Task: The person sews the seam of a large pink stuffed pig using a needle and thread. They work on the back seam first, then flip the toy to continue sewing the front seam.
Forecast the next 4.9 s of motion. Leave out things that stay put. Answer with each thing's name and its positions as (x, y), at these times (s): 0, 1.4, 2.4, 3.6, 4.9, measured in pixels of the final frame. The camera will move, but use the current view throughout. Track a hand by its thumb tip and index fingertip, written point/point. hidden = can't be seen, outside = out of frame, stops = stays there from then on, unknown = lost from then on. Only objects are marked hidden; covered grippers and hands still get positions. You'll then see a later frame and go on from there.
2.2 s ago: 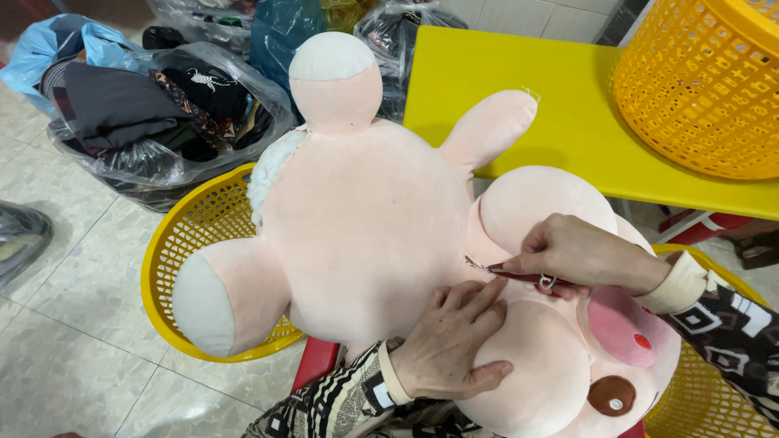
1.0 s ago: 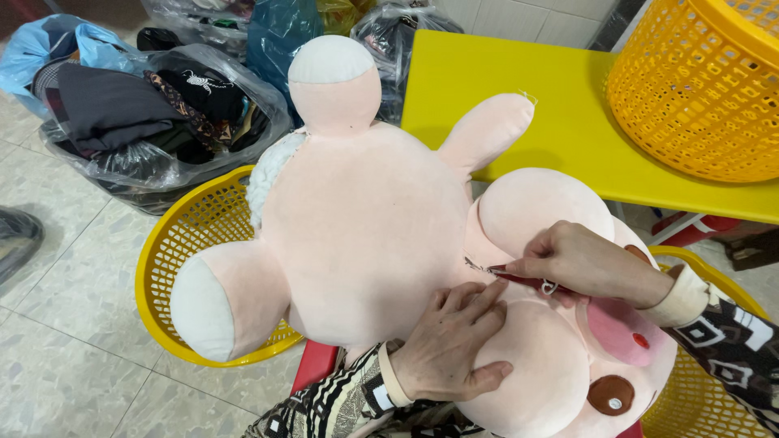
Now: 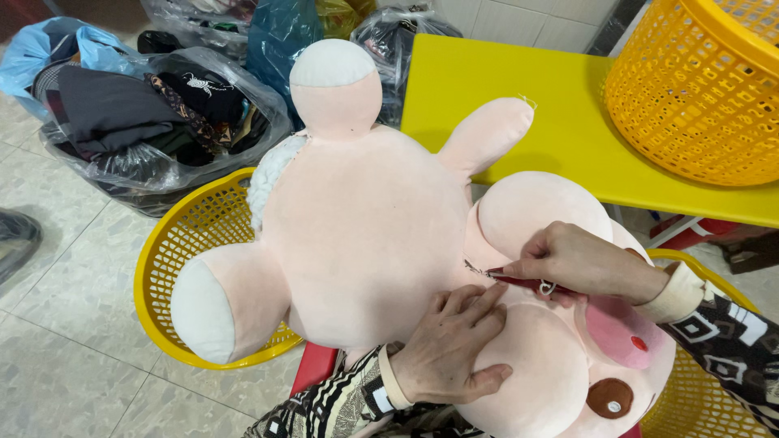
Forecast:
right hand: (498, 270)/(533, 294) (499, 265)/(532, 288) (501, 272)/(510, 289) (506, 266)/(540, 295) (517, 263)/(525, 278)

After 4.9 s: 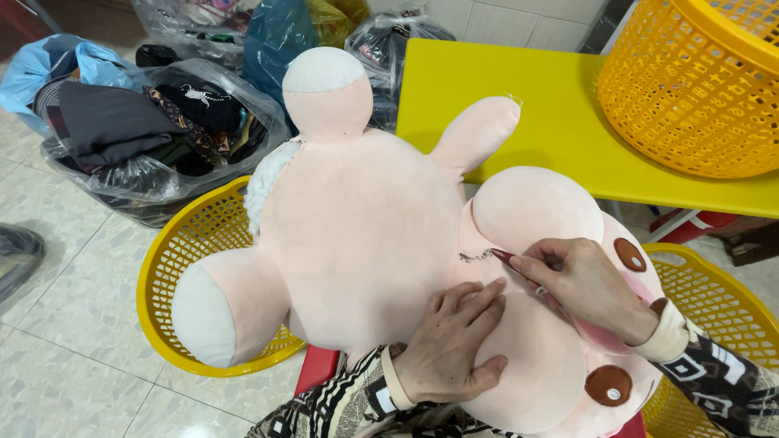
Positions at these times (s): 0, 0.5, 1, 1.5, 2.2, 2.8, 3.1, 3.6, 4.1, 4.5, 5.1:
right hand: (513, 260)/(521, 275) (519, 262)/(518, 279) (526, 264)/(528, 283) (513, 279)/(511, 255) (511, 290)/(517, 266) (512, 288)/(515, 267) (518, 279)/(521, 259) (507, 261)/(529, 291) (501, 265)/(532, 290) (496, 261)/(529, 289) (511, 268)/(509, 277)

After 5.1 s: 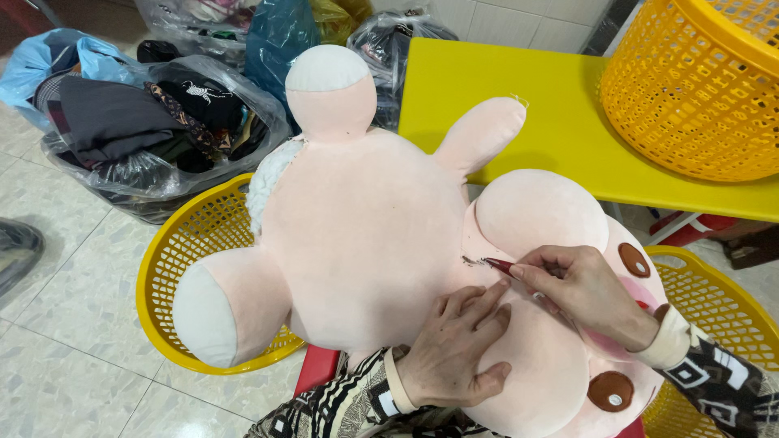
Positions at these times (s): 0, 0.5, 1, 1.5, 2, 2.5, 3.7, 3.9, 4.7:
right hand: (514, 269)/(512, 278) (510, 274)/(508, 282) (507, 263)/(513, 285) (504, 266)/(533, 292) (502, 265)/(533, 292) (505, 265)/(538, 292) (515, 269)/(530, 293) (506, 271)/(534, 300) (514, 261)/(522, 278)

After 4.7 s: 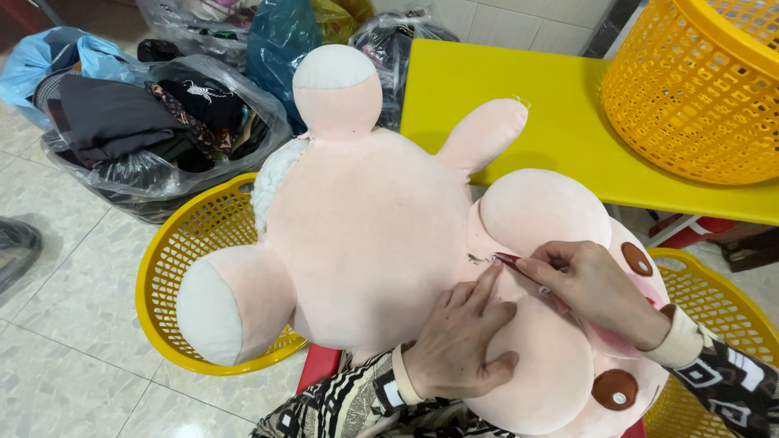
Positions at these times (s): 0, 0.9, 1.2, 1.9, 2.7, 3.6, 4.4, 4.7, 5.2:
right hand: (518, 261)/(526, 278) (511, 259)/(544, 286) (508, 261)/(540, 284) (531, 258)/(531, 269) (510, 265)/(544, 294) (522, 285)/(531, 273) (517, 293)/(524, 265) (517, 290)/(523, 265) (520, 288)/(527, 260)

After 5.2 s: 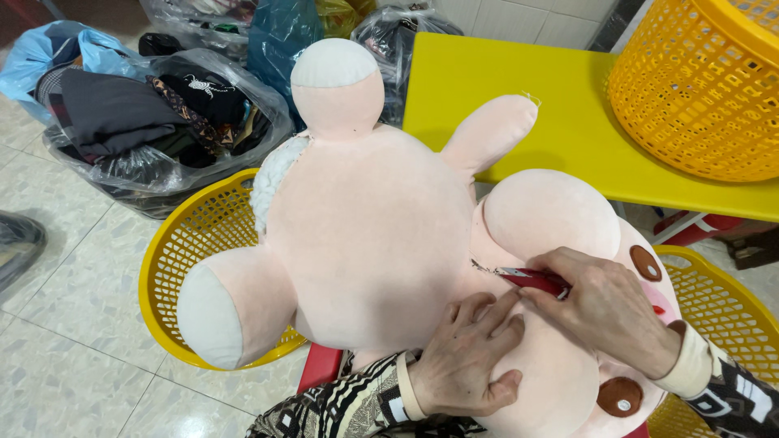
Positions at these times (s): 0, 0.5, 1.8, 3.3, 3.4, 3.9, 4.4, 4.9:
red thread snips: (534, 279) (529, 278) (517, 276) (529, 278) (529, 279) (525, 282) (515, 278) (516, 276)
right hand: (521, 293)/(528, 264) (520, 291)/(526, 263) (509, 271)/(520, 275) (524, 269)/(528, 284) (524, 271)/(526, 286) (515, 275)/(527, 293) (508, 271)/(516, 284) (508, 271)/(513, 282)

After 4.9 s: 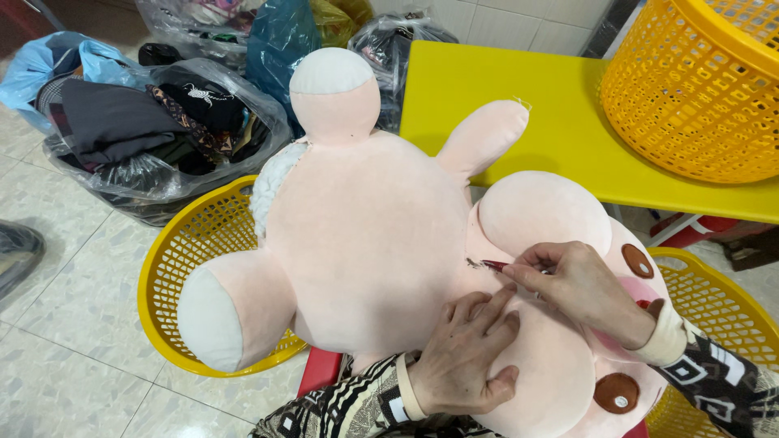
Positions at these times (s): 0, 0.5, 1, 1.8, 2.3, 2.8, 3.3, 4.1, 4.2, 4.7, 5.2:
red thread snips: (516, 274) (524, 277) (523, 277) (522, 277) (519, 281) (528, 285) (520, 304) (519, 299) (518, 297) (537, 265) (540, 243)
left hand: (510, 375)/(510, 317) (509, 376)/(512, 319) (509, 376)/(512, 320) (511, 378)/(514, 319) (511, 377)/(513, 321) (512, 374)/(514, 315) (477, 260)/(477, 260) (483, 263)/(478, 263) (481, 259)/(480, 255) (475, 248)/(474, 241) (472, 256)/(469, 249)
right hand: (508, 269)/(513, 280) (516, 270)/(525, 280) (513, 269)/(528, 283) (514, 269)/(527, 285) (507, 279)/(518, 280) (516, 289)/(528, 289) (512, 318)/(530, 301) (512, 314)/(530, 298) (513, 312)/(531, 297) (527, 283)/(534, 252) (532, 251)/(537, 228)

